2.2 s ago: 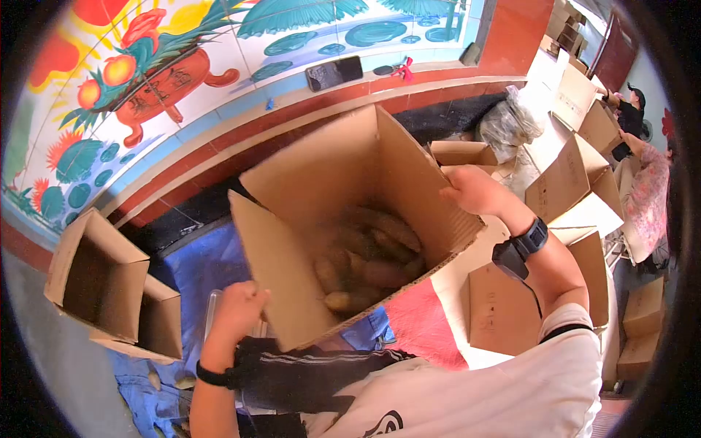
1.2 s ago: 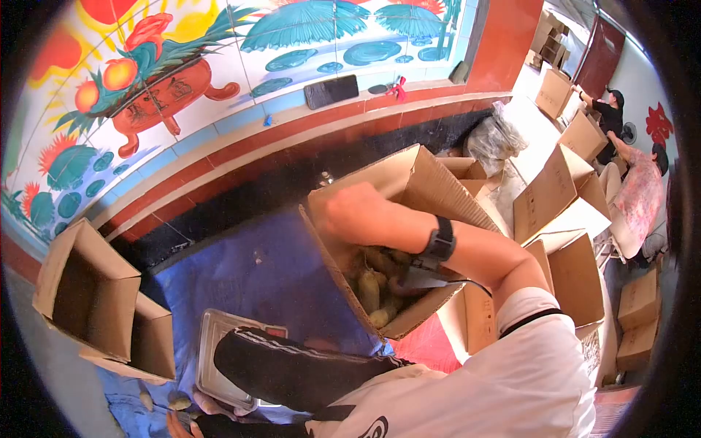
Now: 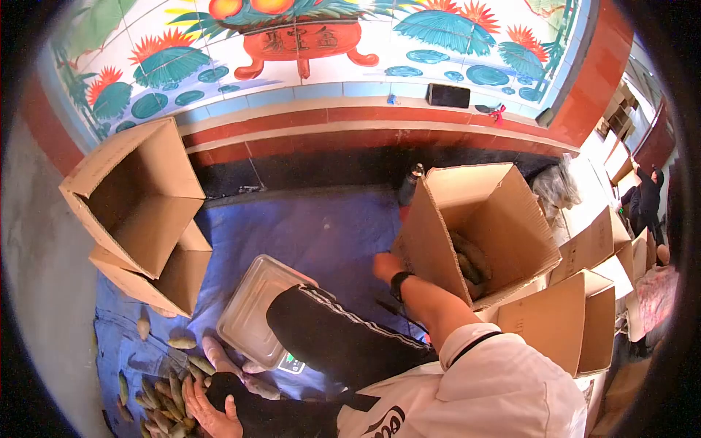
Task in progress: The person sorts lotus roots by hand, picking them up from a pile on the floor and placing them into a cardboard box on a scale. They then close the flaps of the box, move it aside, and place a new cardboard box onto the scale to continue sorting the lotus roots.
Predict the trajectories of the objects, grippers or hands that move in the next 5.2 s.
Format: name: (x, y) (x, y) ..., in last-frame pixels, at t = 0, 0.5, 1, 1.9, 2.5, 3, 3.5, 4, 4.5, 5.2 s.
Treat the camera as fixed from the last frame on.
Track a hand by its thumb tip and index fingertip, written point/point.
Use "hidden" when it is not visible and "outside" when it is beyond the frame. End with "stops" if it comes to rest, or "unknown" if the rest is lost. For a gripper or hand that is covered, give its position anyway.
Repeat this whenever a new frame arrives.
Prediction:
open cardboard box with lotus roots: (471, 235) (474, 242) (497, 238) (504, 228) stops
open brown cardboard box: (556, 323) (556, 323) (556, 323) (556, 323) (569, 333) (565, 330) (607, 285) (651, 244) (647, 237) (204, 296)
left hand: (231, 396)/(197, 380) (229, 381)/(209, 373) (239, 369)/(212, 354) (246, 363)/(219, 350) (244, 372)/(224, 362) (235, 372)/(222, 366) (235, 373)/(220, 367) (235, 376)/(219, 367) (234, 379)/(217, 371) (228, 401)/(210, 395)
right hand: (375, 265)/(377, 265) (395, 286)/(397, 286) (431, 279)/(430, 278) (489, 209)/(489, 201) (578, 272)/(586, 269) (572, 281)/(574, 283) (621, 211)/(623, 214) (635, 157)/(642, 151) unknown

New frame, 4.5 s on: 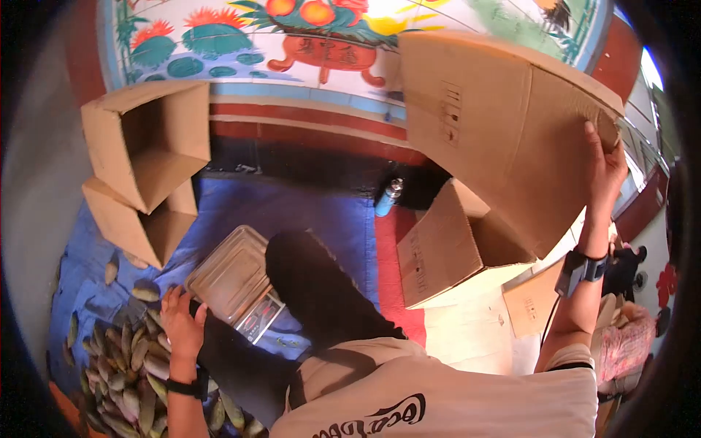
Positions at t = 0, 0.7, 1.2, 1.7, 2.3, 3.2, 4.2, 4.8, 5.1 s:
open brown cardboard box: (509, 131) (250, 164) (208, 206) (207, 225) (207, 232) (209, 229) (204, 224) stops
left hand: (201, 308)/(188, 296) (189, 328)/(174, 317) (185, 336)/(163, 322) (183, 344)/(162, 331) (182, 341)/(162, 330) (185, 331)/(169, 313) (192, 329)/(167, 312) (187, 413)/(180, 416) outside
right hand: (590, 125)/(596, 116) (334, 111)/(337, 92) (236, 256)/(228, 242) (217, 279)/(210, 273) (221, 312)/(203, 298) (268, 253)/(274, 236) (324, 201)/(319, 183) (327, 201)/(324, 179) (329, 200)/(326, 180)

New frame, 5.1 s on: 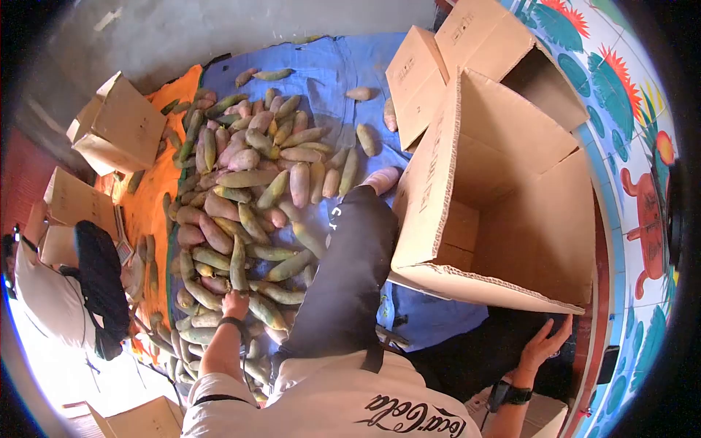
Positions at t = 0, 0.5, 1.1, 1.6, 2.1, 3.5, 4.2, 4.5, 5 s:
thick greenish lotus root: hidden hidden (259, 303) (265, 303) (280, 283) (539, 231) (473, 256) (481, 258) hidden
left hand: (249, 295)/(237, 290) (249, 294)/(234, 289) (270, 306)/(246, 303) (277, 313)/(260, 304) (276, 283)/(279, 280) (544, 247)/(543, 199) (466, 269)/(483, 251) (478, 255)/(487, 256) (497, 246)/(497, 178)
right hand: (555, 322)/(572, 312) (552, 319)/(568, 311) (551, 319)/(568, 311) (549, 317)/(564, 308) (549, 319)/(559, 310) (547, 324)/(554, 316) (538, 318)/(563, 306) (535, 317)/(559, 305) (530, 315)/(551, 301)

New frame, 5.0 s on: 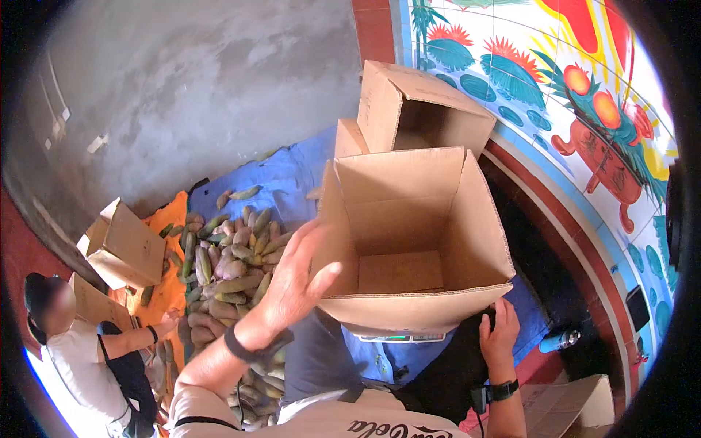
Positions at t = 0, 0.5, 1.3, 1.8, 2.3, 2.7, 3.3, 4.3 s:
yellow-green lotus root: hidden hidden hidden hidden hidden (250, 391) (221, 299) hidden
left hand: (343, 269)/(332, 230) (343, 283)/(324, 246) (306, 307)/(287, 272) (257, 383)/(247, 379) (242, 394)/(239, 388) (243, 386)/(243, 388) (210, 304)/(219, 306) (369, 283)/(366, 282)
right hand: (486, 318)/(499, 297) (483, 317)/(494, 297) (487, 314)/(491, 299) (495, 310)/(496, 300) (497, 306)/(501, 292) (495, 307)/(500, 292) (492, 314)/(497, 302) (497, 322)/(501, 315)

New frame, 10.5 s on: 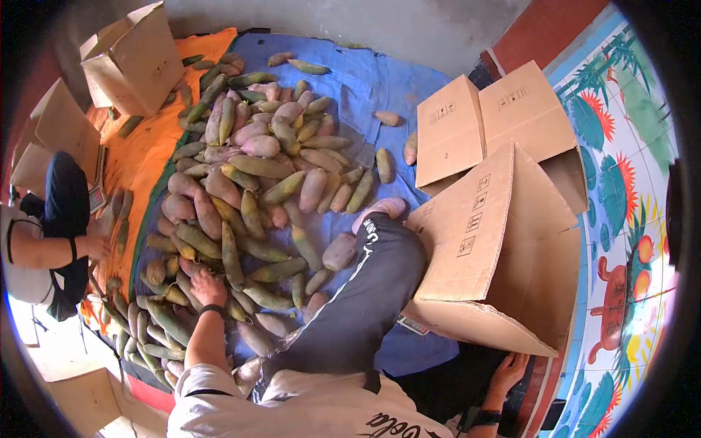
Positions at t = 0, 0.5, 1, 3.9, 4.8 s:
brownish lotus root: hidden (216, 309) (272, 261) hidden hidden
left hand: (216, 283)/(206, 270) (215, 307)/(210, 307) (274, 271)/(261, 257) unknown

